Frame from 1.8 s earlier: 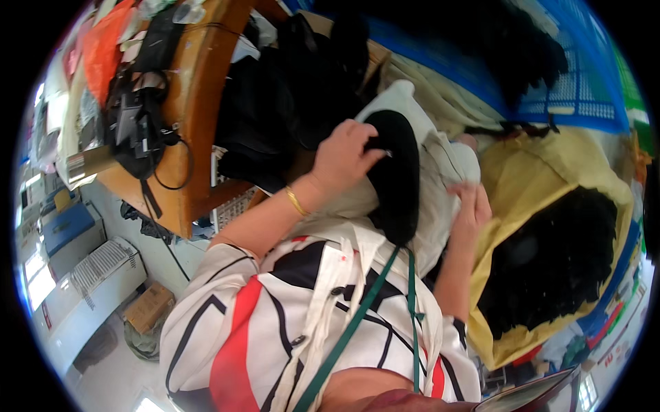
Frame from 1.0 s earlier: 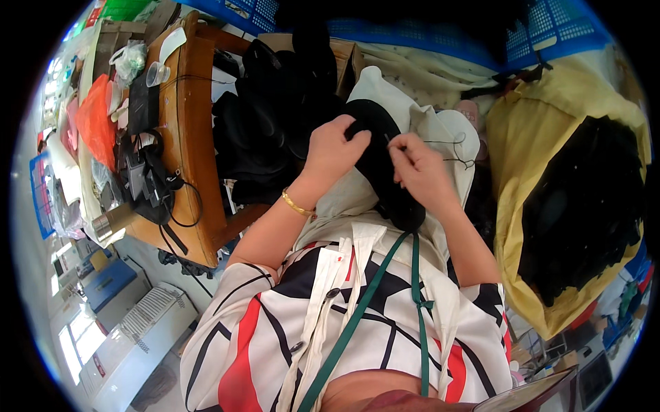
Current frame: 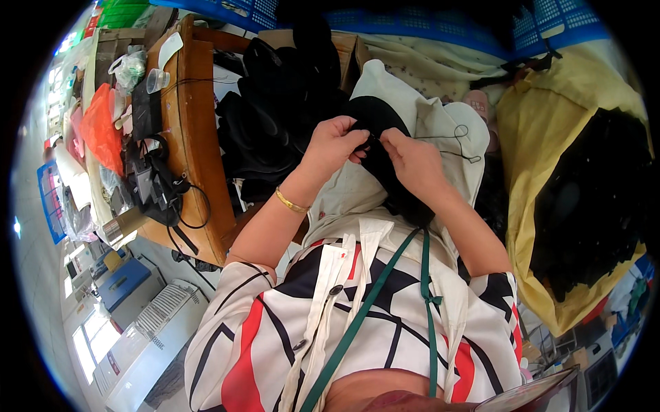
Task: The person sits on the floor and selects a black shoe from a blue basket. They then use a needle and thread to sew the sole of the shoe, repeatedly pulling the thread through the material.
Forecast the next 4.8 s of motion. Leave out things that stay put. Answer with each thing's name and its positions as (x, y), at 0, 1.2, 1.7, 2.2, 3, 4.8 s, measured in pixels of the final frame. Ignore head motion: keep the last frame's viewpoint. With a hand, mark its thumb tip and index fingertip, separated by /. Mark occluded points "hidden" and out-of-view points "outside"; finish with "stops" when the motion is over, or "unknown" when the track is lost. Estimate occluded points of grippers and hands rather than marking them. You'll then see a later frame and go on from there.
needle with black thread: (378, 140) (386, 142) (383, 141) (377, 132) (378, 106) (439, 99)
left hand: (367, 132)/(368, 134) (368, 131)/(371, 136) (369, 132)/(372, 135) (369, 131)/(368, 137) (372, 131)/(371, 137) (381, 148)/(380, 121)
right hand: (389, 145)/(388, 141) (395, 148)/(391, 140) (393, 147)/(390, 138) (384, 133)/(389, 129) (378, 97)/(380, 106) (431, 107)/(430, 115)

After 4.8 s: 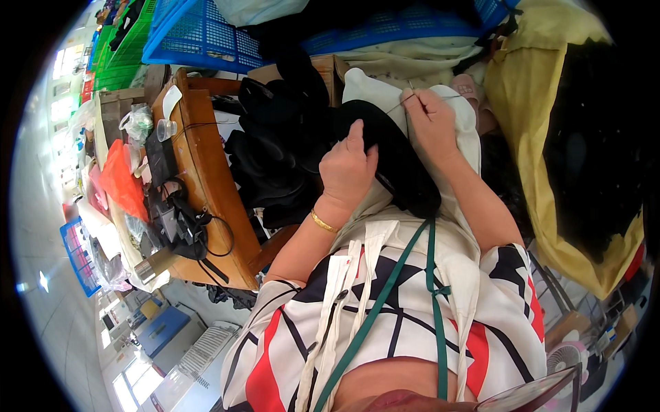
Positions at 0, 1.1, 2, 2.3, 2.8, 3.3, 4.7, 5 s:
black cloth shoe: (390, 157) (385, 194) (387, 200) (383, 197) (383, 198) (393, 191) (397, 186) (399, 191)
needle with black thread: (409, 88) (431, 143) (409, 161) (401, 164) (405, 156) (575, 190) (446, 165) (415, 188)
left hand: (373, 148)/(363, 123) (389, 157)/(398, 145) (398, 164)/(393, 168) (396, 168)/(392, 171) (391, 165)/(389, 168) (382, 164)/(383, 167) (394, 154)/(389, 150) (410, 174)/(405, 180)
right hand: (404, 97)/(407, 105) (431, 145)/(430, 143) (420, 164)/(419, 160) (410, 162)/(412, 162) (414, 154)/(414, 153) (576, 186)/(572, 187) (453, 173)/(453, 162) (417, 200)/(418, 191)

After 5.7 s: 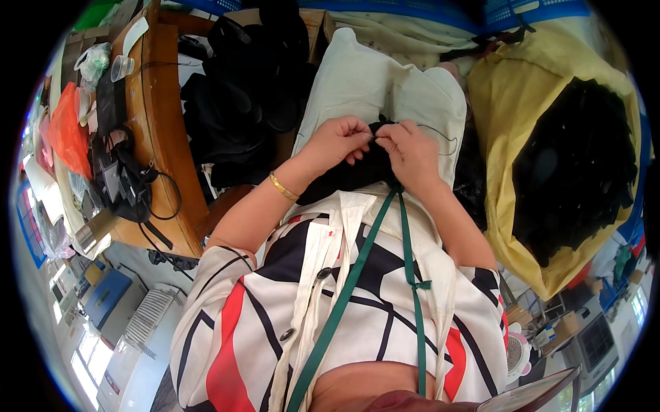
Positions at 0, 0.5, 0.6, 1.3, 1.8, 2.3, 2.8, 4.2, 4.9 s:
black cloth shoe: (356, 170) (374, 163) (375, 163) (377, 153) (366, 159) (364, 156) (365, 158) hidden (368, 170)
needle with black thread: (374, 137) (561, 173) (568, 182) (634, 191) (471, 115) (409, 141) (409, 141) hidden (411, 154)
thread snips on green ribbon: (394, 184) (394, 184) (394, 184) (394, 184) (394, 184) (390, 181) (408, 175) (389, 137) (406, 174)
left hand: (367, 137)/(369, 138) (376, 147)/(370, 147) (375, 148)/(370, 146) (382, 136)/(375, 136) (377, 127)/(373, 125) stops
right hand: (382, 141)/(382, 138) (560, 165)/(557, 168) (565, 178)/(561, 179) (632, 198)/(633, 192) (482, 130)/(477, 121) (397, 174)/(413, 170) (406, 183)/(408, 170) (392, 143)/(402, 143) (413, 162)/(421, 152)

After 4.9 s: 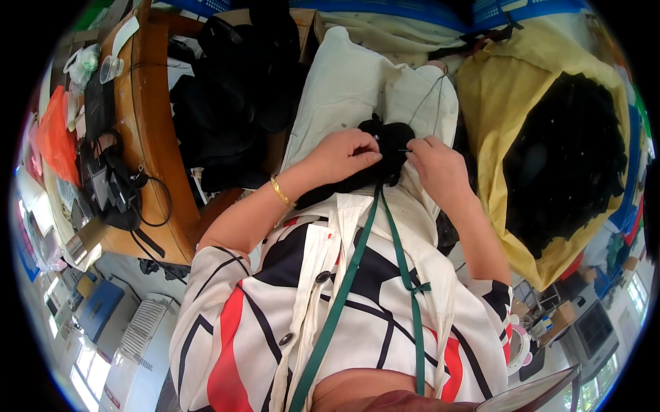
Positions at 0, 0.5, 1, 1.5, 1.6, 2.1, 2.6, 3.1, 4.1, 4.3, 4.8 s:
black cloth shoe: (363, 168) (381, 132) (379, 137) (479, 111) (584, 133) hidden hidden hidden hidden hidden hidden
needle with black thread: (405, 150) (468, 122) (396, 117) (435, 124) (442, 125) (472, 133) (433, 140) (404, 129) (384, 133) (386, 141) (392, 149)
small black fabric knot: hidden hidden hidden hidden hidden (380, 132) (348, 124) (362, 124) (372, 137) (374, 136) (375, 150)
left hand: (377, 155)/(373, 151) (367, 149)/(367, 141) (381, 154)/(369, 149) (406, 110)/(416, 102) (384, 96)/(389, 88) (373, 149)/(372, 146) (356, 133)/(352, 129) (368, 129)/(367, 131) (376, 141)/(377, 131) (374, 148)/(378, 136) (369, 156)/(377, 144)
right hand: (408, 159)/(416, 149) (470, 132)/(468, 123) (388, 131)/(400, 134) (496, 152)/(499, 141) (562, 172)/(559, 155) (476, 144)/(474, 129) (430, 143)/(426, 136) (390, 131)/(390, 130) (390, 139)/(393, 122) (390, 147)/(390, 138) (407, 153)/(401, 148)

